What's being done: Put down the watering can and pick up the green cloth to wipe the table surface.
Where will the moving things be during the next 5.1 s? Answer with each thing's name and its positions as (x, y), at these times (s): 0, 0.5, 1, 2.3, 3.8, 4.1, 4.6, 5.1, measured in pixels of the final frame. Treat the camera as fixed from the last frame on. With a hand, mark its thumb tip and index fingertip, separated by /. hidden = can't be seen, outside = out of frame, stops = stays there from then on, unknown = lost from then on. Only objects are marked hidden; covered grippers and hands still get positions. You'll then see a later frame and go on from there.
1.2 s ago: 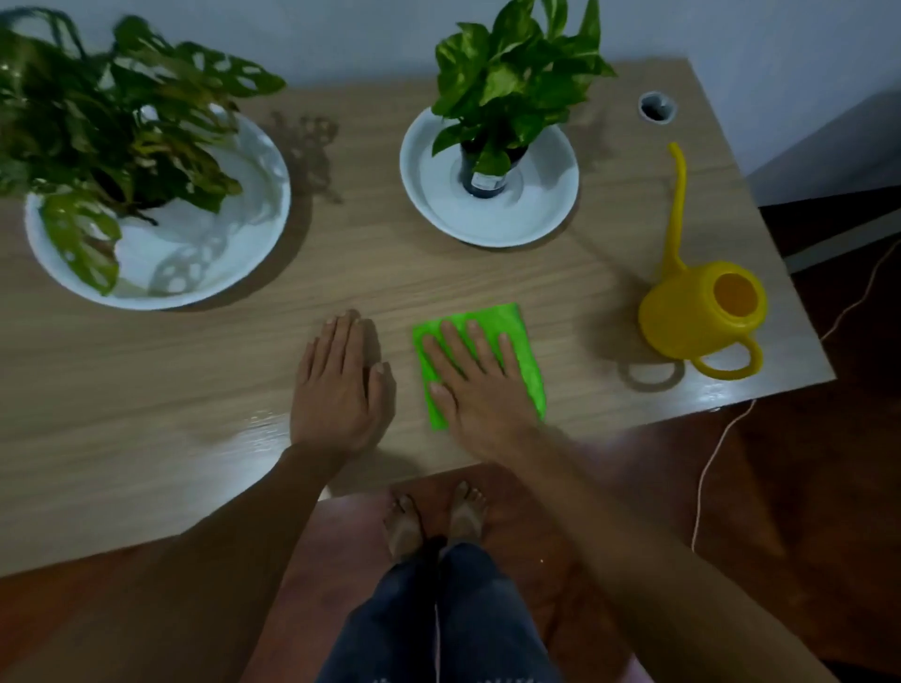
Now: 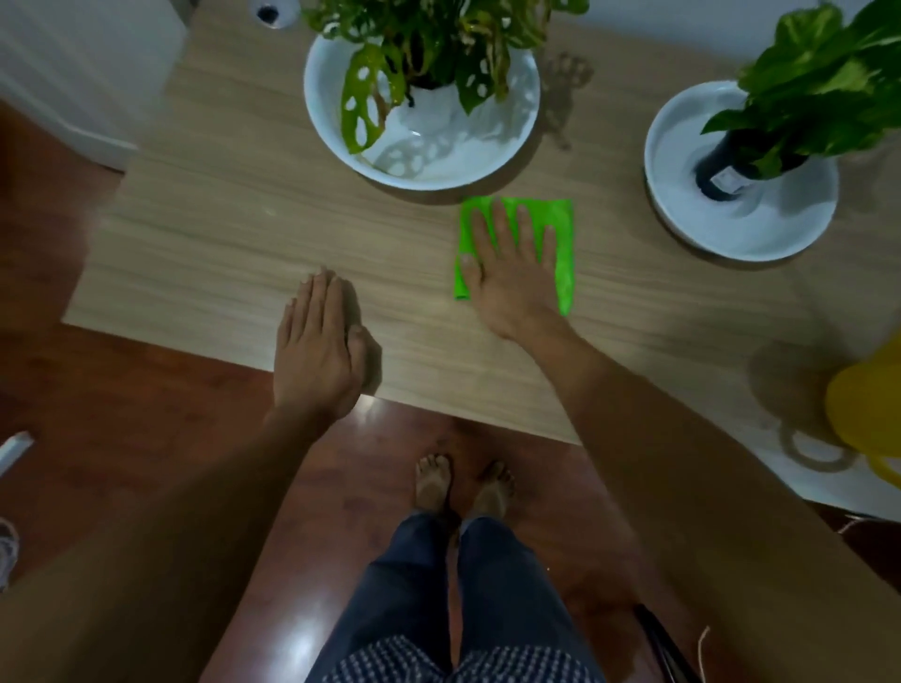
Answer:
green cloth: (517, 253) (552, 274) (735, 358) (726, 398) (720, 389) stops
left hand: (349, 328)/(330, 279) (391, 318)/(377, 267) (540, 338)/(536, 287) (778, 340)/(762, 350) (563, 321)/(546, 279) (501, 325)/(492, 269) (495, 322)/(476, 268) (495, 323)/(484, 272)
right hand: (467, 252)/(477, 209) (506, 283)/(508, 239) (699, 345)/(719, 304) outside/(767, 339) (691, 351)/(690, 329) (622, 346)/(627, 321) (580, 333)/(610, 296) (577, 337)/(614, 301)

